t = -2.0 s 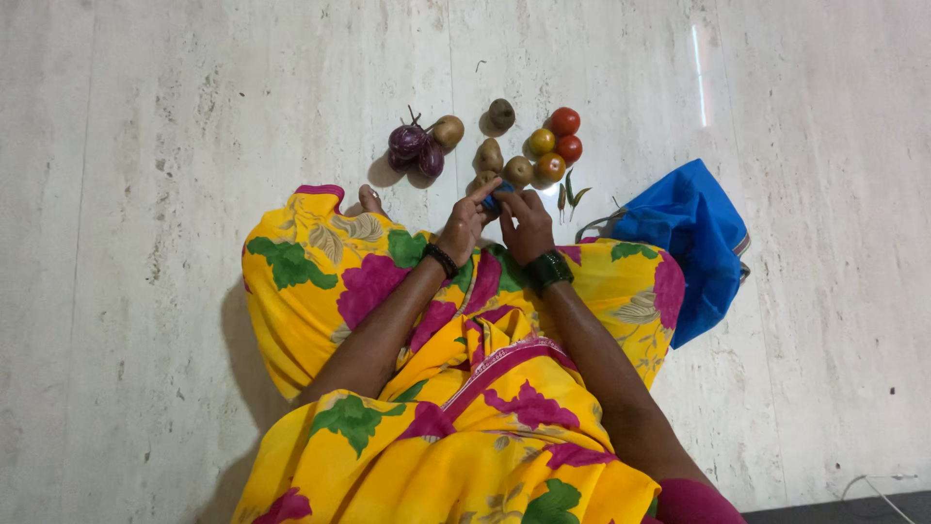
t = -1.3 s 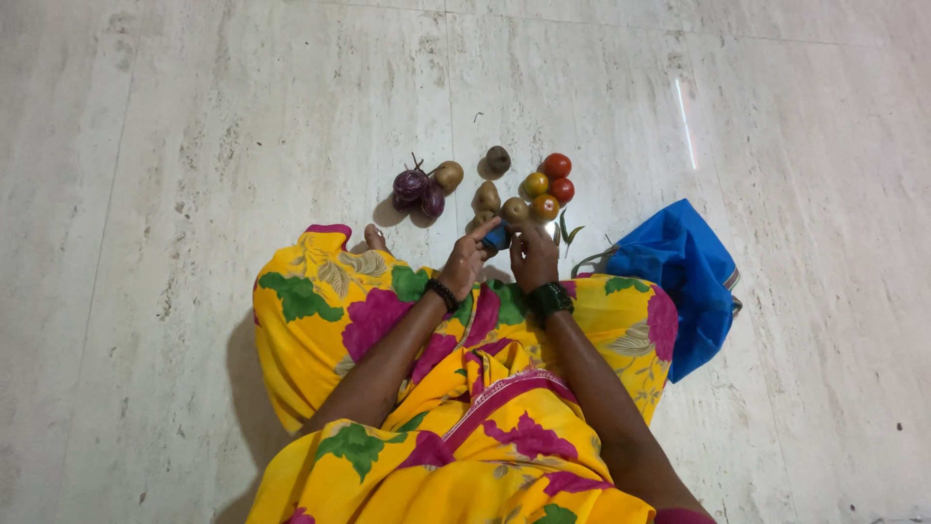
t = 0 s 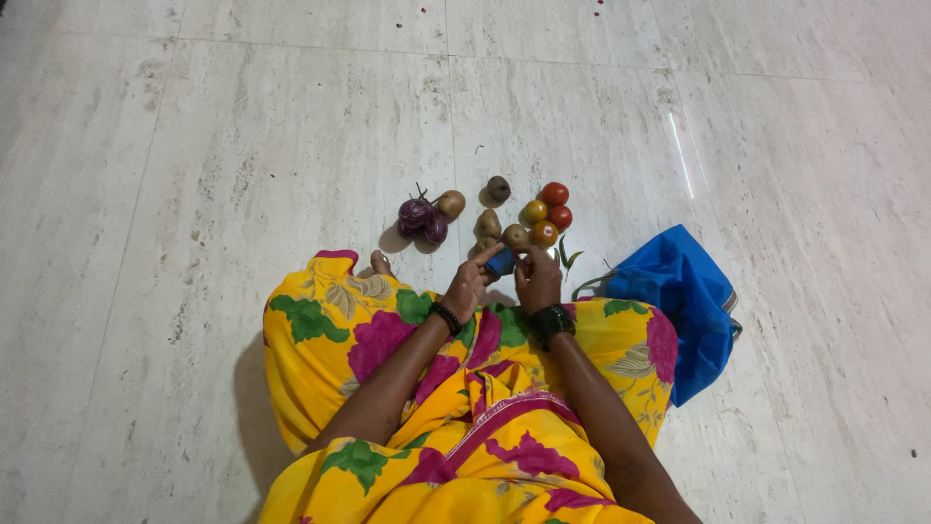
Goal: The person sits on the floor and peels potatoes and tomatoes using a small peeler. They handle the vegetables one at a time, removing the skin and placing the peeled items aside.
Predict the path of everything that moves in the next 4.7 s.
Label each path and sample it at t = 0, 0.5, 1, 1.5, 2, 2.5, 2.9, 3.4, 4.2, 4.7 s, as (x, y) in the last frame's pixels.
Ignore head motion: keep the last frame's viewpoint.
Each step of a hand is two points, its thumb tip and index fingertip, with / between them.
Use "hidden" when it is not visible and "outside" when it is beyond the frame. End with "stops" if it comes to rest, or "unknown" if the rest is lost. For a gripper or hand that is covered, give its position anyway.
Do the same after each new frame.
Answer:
right hand: (519, 263)/(517, 253) (564, 246)/(566, 236) (520, 262)/(515, 252) (502, 273)/(501, 265) (502, 270)/(499, 261) (619, 243)/(623, 239) (654, 287)/(657, 276) (641, 285)/(658, 273) (674, 278)/(674, 276) (650, 253)/(655, 248)

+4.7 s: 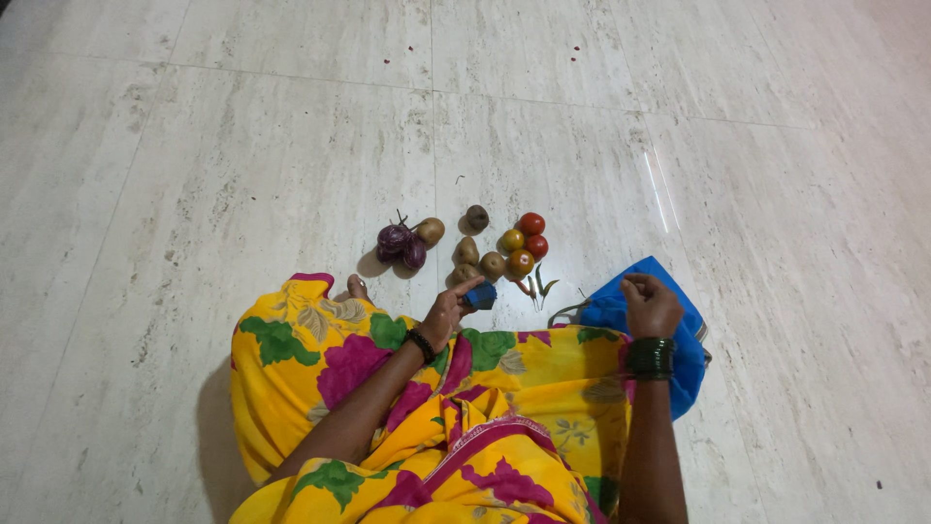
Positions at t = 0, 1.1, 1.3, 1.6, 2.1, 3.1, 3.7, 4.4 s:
small green chili: hidden hidden hidden (481, 289) (497, 288) (500, 291) (497, 293) (489, 289)
left hand: (457, 286)/(482, 278) (462, 287)/(483, 277) (462, 290)/(480, 276) (464, 289)/(480, 277) (476, 311)/(489, 282) (474, 299)/(492, 286) (478, 308)/(489, 283) (463, 290)/(481, 275)
right hand: (626, 284)/(631, 279) (490, 291)/(491, 287) (482, 300)/(484, 292) (485, 296)/(486, 286) (495, 291)/(496, 284) (499, 293)/(501, 287) (496, 296)/(498, 288) (482, 305)/(484, 297)

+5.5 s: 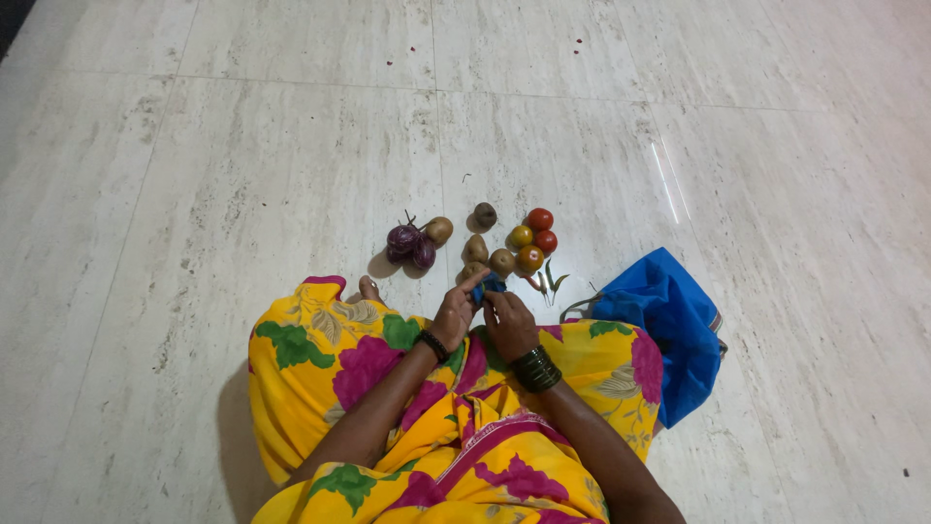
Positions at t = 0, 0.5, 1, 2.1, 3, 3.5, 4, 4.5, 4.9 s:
right hand: (487, 304)/(488, 295) (491, 302)/(492, 294) (495, 298)/(496, 289) (506, 289)/(507, 279) (491, 302)/(494, 293) (489, 305)/(493, 297) (487, 306)/(492, 299) (486, 307)/(491, 301) (502, 290)/(507, 284)

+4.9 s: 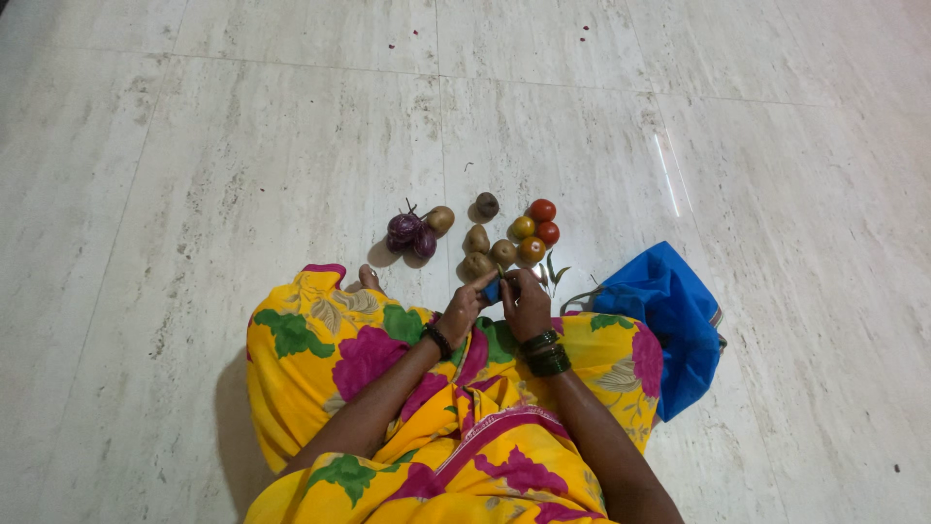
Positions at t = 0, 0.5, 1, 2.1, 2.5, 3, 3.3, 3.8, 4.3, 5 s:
right hand: (501, 283)/(505, 277) (506, 279)/(511, 275) (505, 282)/(511, 279) (508, 280)/(514, 276) (493, 292)/(499, 286) (491, 292)/(496, 286) (505, 284)/(511, 277) (502, 285)/(506, 276) (500, 285)/(506, 280) (484, 301)/(489, 292)

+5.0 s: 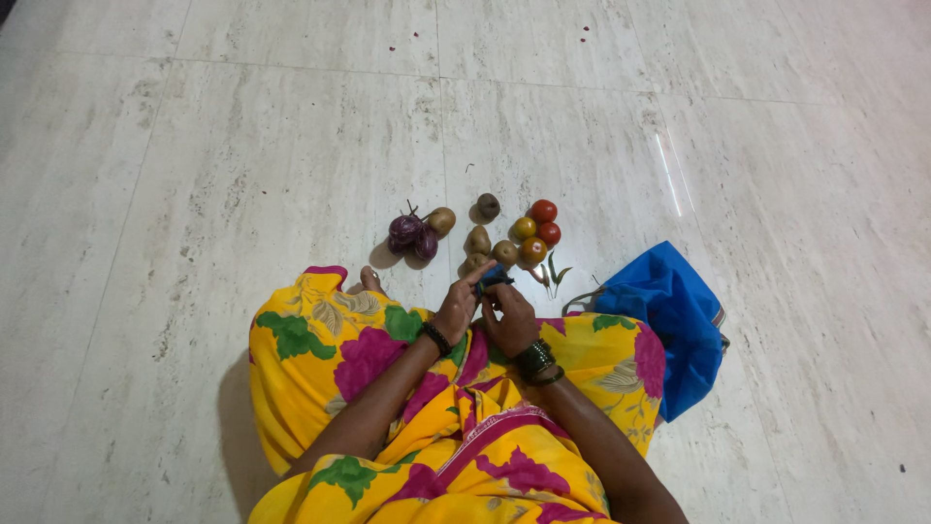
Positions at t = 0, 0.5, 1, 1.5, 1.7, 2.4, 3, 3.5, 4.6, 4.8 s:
small green chili: (498, 281) (496, 280) (496, 280) (498, 281) (505, 278) (509, 277) hidden hidden (546, 267) (517, 274)
left hand: (471, 276)/(494, 264) (468, 276)/(491, 262) (469, 276)/(493, 261) (471, 277)/(496, 264) (476, 282)/(501, 269) (477, 282)/(502, 270) (471, 278)/(497, 265) (474, 279)/(499, 266) (453, 267)/(487, 255) (452, 264)/(483, 252)
right hand: (485, 301)/(491, 292) (483, 301)/(488, 292) (484, 300)/(488, 292) (485, 301)/(489, 293) (501, 290)/(507, 285) (504, 287)/(510, 281) (495, 293)/(500, 285) (498, 289)/(503, 283) (538, 269)/(539, 267) (515, 279)/(520, 272)

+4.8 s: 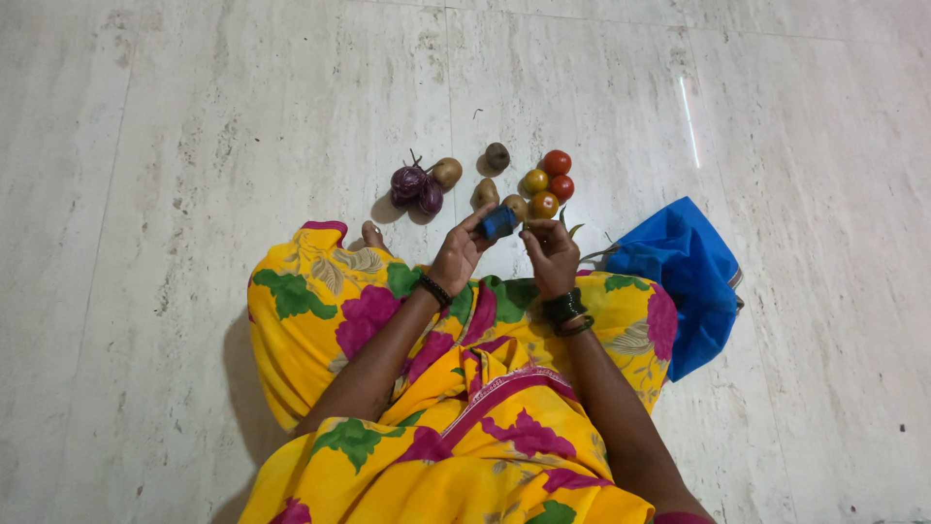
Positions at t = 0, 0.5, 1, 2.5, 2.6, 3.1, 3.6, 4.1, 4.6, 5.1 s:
small blue peeler: (498, 223) (498, 230) (501, 227) (504, 238) stops
small green chili: (528, 229) (516, 226) hidden (505, 243) (509, 240) (509, 239) (508, 238) (507, 238) hidden hidden
left hand: (459, 218)/(492, 205) (483, 235)/(521, 236) (474, 231)/(512, 227) stops
right hand: (525, 234)/(530, 226) (516, 235)/(523, 227) (511, 241)/(520, 232) (505, 249)/(510, 242) (509, 246)/(513, 240) (504, 247)/(510, 239) (508, 249)/(510, 239) (502, 249)/(505, 242) (503, 249)/(509, 244) (508, 246)/(513, 240)

